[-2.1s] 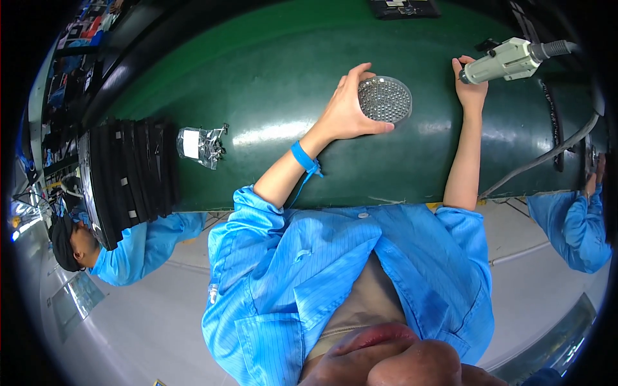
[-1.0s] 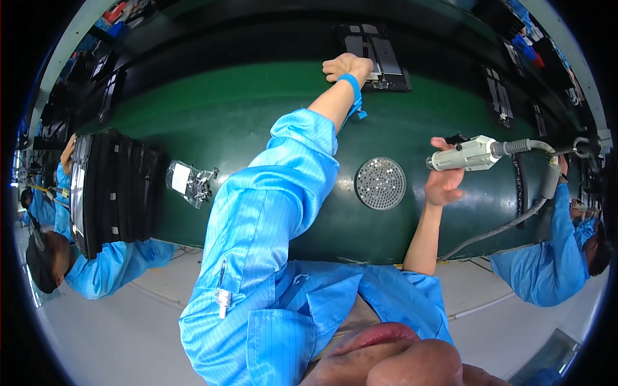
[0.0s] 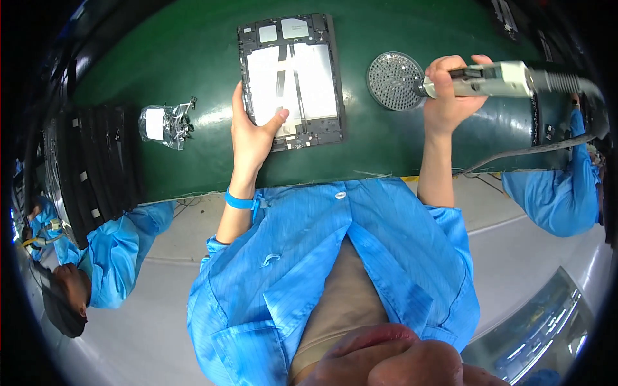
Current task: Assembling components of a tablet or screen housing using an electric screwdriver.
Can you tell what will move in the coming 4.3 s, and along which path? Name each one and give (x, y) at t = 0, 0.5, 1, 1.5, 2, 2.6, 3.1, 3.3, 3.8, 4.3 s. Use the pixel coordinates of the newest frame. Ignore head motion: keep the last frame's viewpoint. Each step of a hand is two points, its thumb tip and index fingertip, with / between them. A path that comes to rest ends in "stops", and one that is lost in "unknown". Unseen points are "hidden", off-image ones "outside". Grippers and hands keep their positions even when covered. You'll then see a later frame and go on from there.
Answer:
white electric screwdriver: (483, 81) (450, 79) (460, 82) (473, 84) (454, 76) (452, 74) (450, 71) (453, 67) (445, 70) (445, 70)
round perforated screw tray: (396, 81) (396, 81) (396, 81) (397, 80) (383, 72) stops
black tablet housing with silver panels: (291, 83) (308, 95) stops
left hand: (286, 111)/(246, 82) (275, 117)/(261, 99) (329, 112)/(322, 89) (388, 72)/(392, 65) (357, 63)/(362, 56) stops
right hand: (427, 66)/(464, 50) (401, 82)/(438, 61) (424, 91)/(450, 64) (445, 94)/(467, 67) (413, 82)/(441, 59) (410, 76)/(441, 58) (416, 75)/(435, 56) (408, 52)/(436, 51) (400, 83)/(428, 57) (397, 72)/(434, 54)

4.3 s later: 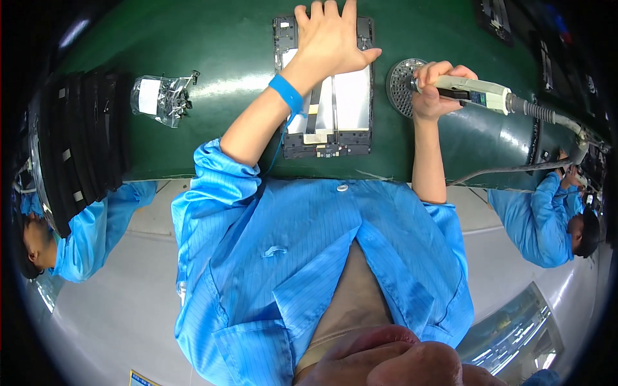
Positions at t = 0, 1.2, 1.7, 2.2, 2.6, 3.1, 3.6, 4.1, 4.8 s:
white electric screwdriver: (466, 92) (492, 118) (494, 119) (496, 126) (497, 132) (507, 134) (478, 105) (474, 103) (468, 99)
round perforated screw tray: (412, 88) (412, 88) (412, 88) (412, 88) (412, 88) (423, 95) (416, 87) stops
black tablet housing with silver panels: (324, 87) (324, 104) stops
left hand: (369, 30)/outside (379, 99)/(376, 89) (380, 99)/(378, 91) (378, 100)/(376, 92) (377, 99)/(373, 94) (408, 80)/(421, 73) (386, 114)/(397, 95) stops
right hand: (420, 83)/(457, 73) (482, 157)/(488, 89) (481, 161)/(489, 92) unknown

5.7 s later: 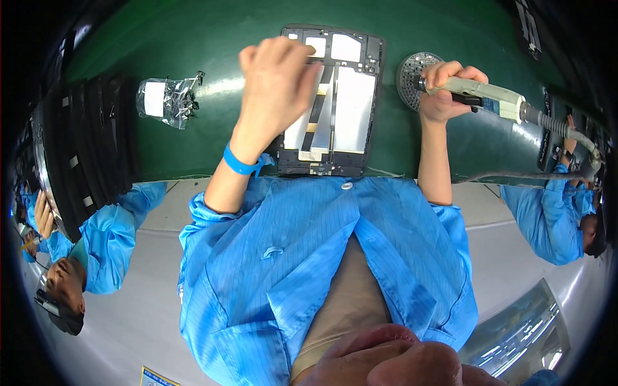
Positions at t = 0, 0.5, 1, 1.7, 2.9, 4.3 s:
white electric screwdriver: (478, 96) (490, 102) (498, 105) (498, 103) (490, 98) (327, 7)
small black flex cable part: hidden hidden hidden (231, 43) (300, 31) (302, 39)
left hand: (316, 72)/(313, 60) (254, 87)/(252, 81) (205, 78)/(201, 75) (223, 40)/(231, 36) (292, 31)/(294, 26) (291, 39)/(295, 37)
right hand: (433, 92)/(466, 73) (482, 120)/(487, 84) (488, 127)/(491, 87) (488, 121)/(489, 83) (473, 111)/(480, 72) (299, 40)/outside

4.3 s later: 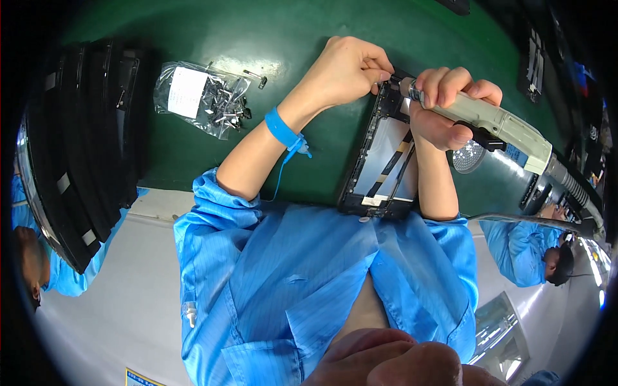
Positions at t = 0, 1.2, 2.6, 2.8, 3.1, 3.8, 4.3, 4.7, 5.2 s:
white electric screwdriver: (488, 121) (481, 121) (565, 206) (566, 218) (556, 216) (523, 199) (517, 192) stops
black tablet housing with silver panels: (388, 150) (388, 150) (473, 6) (498, 6) (498, 6) hidden hidden hidden hidden
black tablet housing with silver panels: hidden hidden outside outside outside (402, 121) (397, 141) stops
left hand: (383, 73)/(386, 72) (381, 76)/(388, 75) outside outside outside (372, 138)/(351, 70) (363, 161)/(354, 113) (362, 163)/(356, 122) unknown
right hand: (465, 147)/(476, 89) (417, 102)/(462, 88) (559, 235)/(577, 201) (560, 240)/(576, 208) (548, 224)/(559, 198) (498, 192)/(518, 177) (492, 182)/(510, 170) stops

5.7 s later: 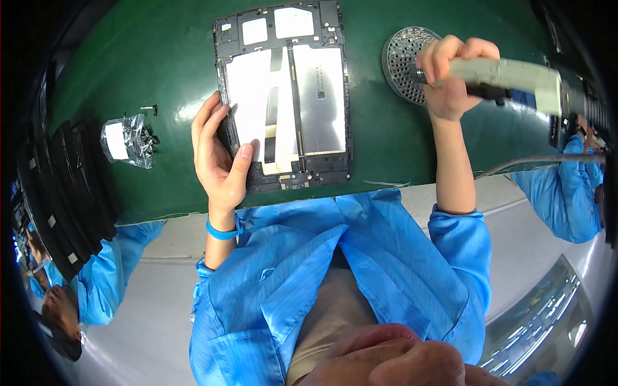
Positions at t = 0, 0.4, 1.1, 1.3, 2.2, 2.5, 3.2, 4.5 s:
white electric screwdriver: (500, 79) (498, 87) (514, 90) (518, 95) (508, 89) (511, 80) outside (258, 7)
black tablet housing with silver panels: (285, 96) (285, 96) (307, 110) (302, 127) stops
small black flex cable part: (150, 108) (150, 108) (150, 108) (150, 108) (245, 44) (251, 44) (250, 57) (253, 59)
left hand: (250, 140)/(228, 105) (243, 134)/(227, 103) (253, 153)/(244, 122) (177, 133)/(169, 123) (237, 38)/(237, 35) (244, 43)/(242, 39) (243, 55)/(246, 54) (243, 53)/(245, 52)
right hand: (434, 66)/(468, 54) (437, 75)/(470, 56) (492, 109)/(488, 57) (524, 132)/(504, 63) (502, 119)/(480, 32) (497, 113)/(473, 26) (266, 64)/outside (203, 62)/(238, 3)

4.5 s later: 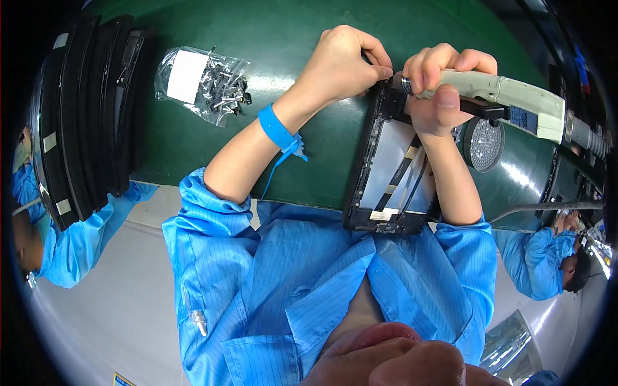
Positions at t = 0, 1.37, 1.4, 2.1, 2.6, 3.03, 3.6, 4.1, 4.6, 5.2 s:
white electric screwdriver: (497, 96) (570, 107) (568, 107) (592, 148) (593, 159) (593, 161) (573, 179) (532, 187) (533, 184) (532, 182)
black tablet housing with silver panels: (396, 159) (402, 150) (403, 151) hidden (36, 119) stops
black tablet housing with silver panels: hidden outside outside outside outside outside outside (392, 137) (386, 133) (386, 133)
left hand: (383, 68)/(385, 68) (365, 210)/(346, 186) (369, 210)/(354, 191) unknown
right hand: (423, 81)/(466, 62) (586, 134)/(575, 92) (586, 138)/(576, 97) (602, 173)/(592, 133) (601, 168)/(596, 134) (601, 169)/(592, 135) (566, 176)/(568, 151) (507, 183)/(522, 164) (506, 174)/(522, 160) (497, 173)/(517, 159)

